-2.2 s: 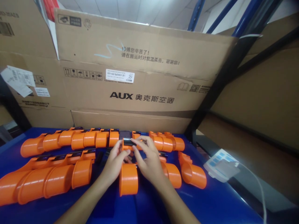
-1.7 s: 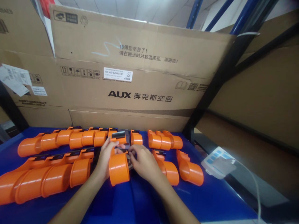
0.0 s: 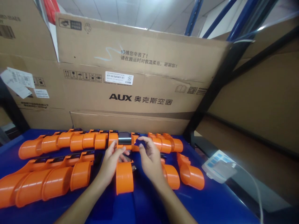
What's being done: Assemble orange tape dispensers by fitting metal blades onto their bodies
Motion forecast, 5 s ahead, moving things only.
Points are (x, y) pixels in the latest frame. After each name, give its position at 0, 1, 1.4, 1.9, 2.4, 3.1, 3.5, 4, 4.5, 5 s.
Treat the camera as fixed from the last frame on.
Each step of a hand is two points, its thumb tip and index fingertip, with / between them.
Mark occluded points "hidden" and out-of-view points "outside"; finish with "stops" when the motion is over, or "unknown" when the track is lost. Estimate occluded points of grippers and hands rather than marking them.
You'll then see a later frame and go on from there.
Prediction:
orange tape dispenser body: (124, 170) (126, 169) (126, 169) (126, 169) (125, 169) (127, 176) (128, 175) (120, 160) (114, 156) (117, 157)
black blade cover: (124, 141) (124, 141) (125, 141) (126, 142) (125, 142) (127, 146) hidden hidden hidden hidden
small blue plastic side cap: (139, 142) (134, 145) (134, 147) (133, 148) (132, 148) (135, 145) (130, 147) (114, 135) (103, 133) (103, 135)
left hand: (126, 146)/(123, 143) (127, 145)/(125, 143) (128, 145)/(126, 143) (128, 146)/(127, 142) (128, 145)/(126, 143) (133, 150)/(135, 145) (134, 149)/(135, 144) (116, 136)/(126, 143) (105, 133)/(112, 141) (104, 134)/(114, 136)
right hand: (141, 143)/(138, 138) (136, 147)/(137, 145) (135, 149)/(137, 151) (134, 149)/(136, 152) (133, 149)/(135, 153) (138, 143)/(137, 136) (134, 144)/(138, 140) (134, 144)/(131, 146) unknown

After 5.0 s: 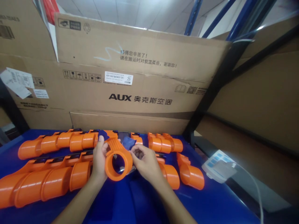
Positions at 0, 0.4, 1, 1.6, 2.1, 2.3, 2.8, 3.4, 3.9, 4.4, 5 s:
orange tape dispenser body: (117, 157) (122, 162) (123, 159) (129, 158) (129, 155) (122, 148) (118, 148) (116, 148) (125, 162) (123, 146) (151, 130)
black blade cover: hidden hidden hidden hidden hidden hidden hidden hidden (125, 135) (107, 131) (143, 115)
small blue plastic side cap: (102, 135) (116, 137) (115, 141) (119, 142) (119, 145) hidden hidden hidden hidden hidden hidden
large blue plastic side cover: (128, 143) (131, 142) (133, 142) (133, 144) (134, 147) (132, 150) (130, 153) (130, 154) (132, 144) (116, 141) (138, 134)
left hand: (103, 134)/(114, 136) (116, 137)/(124, 142) (115, 141)/(117, 138) (121, 143)/(120, 138) (120, 145)/(121, 138) (119, 144)/(118, 135) (123, 146)/(117, 135) (122, 145)/(118, 136) (118, 142)/(121, 137) (108, 136)/(112, 140) (121, 142)/(119, 149)
right hand: (130, 151)/(131, 155) (135, 143)/(134, 139) (135, 145)/(135, 136) (135, 147)/(133, 138) (130, 151)/(131, 139) (126, 155)/(131, 137) (125, 158)/(130, 136) (125, 159)/(128, 137) (136, 144)/(134, 155) (128, 159)/(130, 138) (151, 135)/(154, 134)

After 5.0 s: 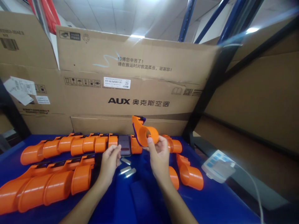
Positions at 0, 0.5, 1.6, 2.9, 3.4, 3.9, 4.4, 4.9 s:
orange tape dispenser body: (145, 133) (152, 132) (146, 141) (148, 143) stops
orange tape dispenser body: (152, 144) (152, 144) (152, 144) (160, 142) (173, 135) (130, 159) (118, 158) (133, 168)
black blade cover: (141, 118) (151, 122) hidden hidden hidden hidden hidden hidden
large blue plastic side cover: (137, 137) (143, 131) hidden hidden hidden hidden hidden hidden
left hand: (121, 145)/(119, 152) (124, 147)/(121, 154) (127, 149)/(125, 157) (129, 151)/(128, 158) (130, 153)/(131, 152) (121, 146)/(121, 141) (113, 143)/(116, 148) (125, 149)/(123, 143)
right hand: (149, 137)/(153, 136) (153, 135)/(160, 126) (142, 139)/(145, 135) (159, 149)/(155, 135) (160, 145)/(157, 126) (128, 175)/(124, 151) (134, 171)/(132, 168) (135, 169)/(134, 168)

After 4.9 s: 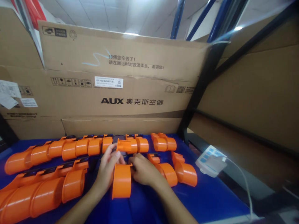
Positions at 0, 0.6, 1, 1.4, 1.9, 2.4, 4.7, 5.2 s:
orange tape dispenser body: (122, 173) (116, 177) (119, 177) (119, 175) (120, 174) (119, 174) hidden hidden
left hand: (119, 150)/(118, 144) (114, 151)/(115, 149) (118, 151)/(118, 150) (118, 150)/(118, 150) (117, 150)/(117, 148) (117, 150)/(117, 147) unknown
right hand: (130, 169)/(130, 168) (138, 142)/(137, 143) (137, 142)/(139, 139) (137, 143)/(139, 141) (135, 143)/(134, 142) (134, 146)/(129, 145) (109, 174)/(112, 172) (112, 170)/(113, 170)

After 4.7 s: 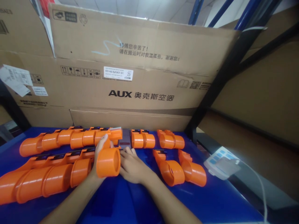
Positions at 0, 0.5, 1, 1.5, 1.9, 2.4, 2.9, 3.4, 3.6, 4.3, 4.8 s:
black blade cover: hidden hidden (125, 148) (134, 137) (130, 140) (125, 139) (125, 140) (124, 140) (125, 141) stops
right hand: (115, 166)/(117, 165) (118, 163)/(119, 163) (125, 150)/(123, 147) (139, 141)/(138, 135) (136, 143)/(134, 138) (141, 145)/(138, 144) (142, 162)/(139, 165) (139, 142)/(141, 139) (139, 141)/(143, 137) (135, 147)/(138, 153) (133, 149)/(136, 153)

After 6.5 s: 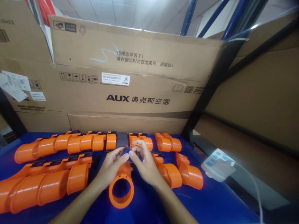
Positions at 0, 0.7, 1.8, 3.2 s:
orange tape dispenser body: (122, 182) (119, 175) (118, 176) (130, 161)
small blue plastic side cap: (127, 151) (116, 144) (116, 144) (118, 146)
large blue plastic side cover: hidden (133, 167) (131, 155) (133, 149)
left hand: (129, 153)/(131, 148) (117, 142)/(126, 148) (117, 142)/(125, 142) (119, 148)/(121, 140)
right hand: (129, 151)/(132, 144) (137, 174)/(133, 172) (134, 147)/(130, 142) (131, 152)/(130, 143)

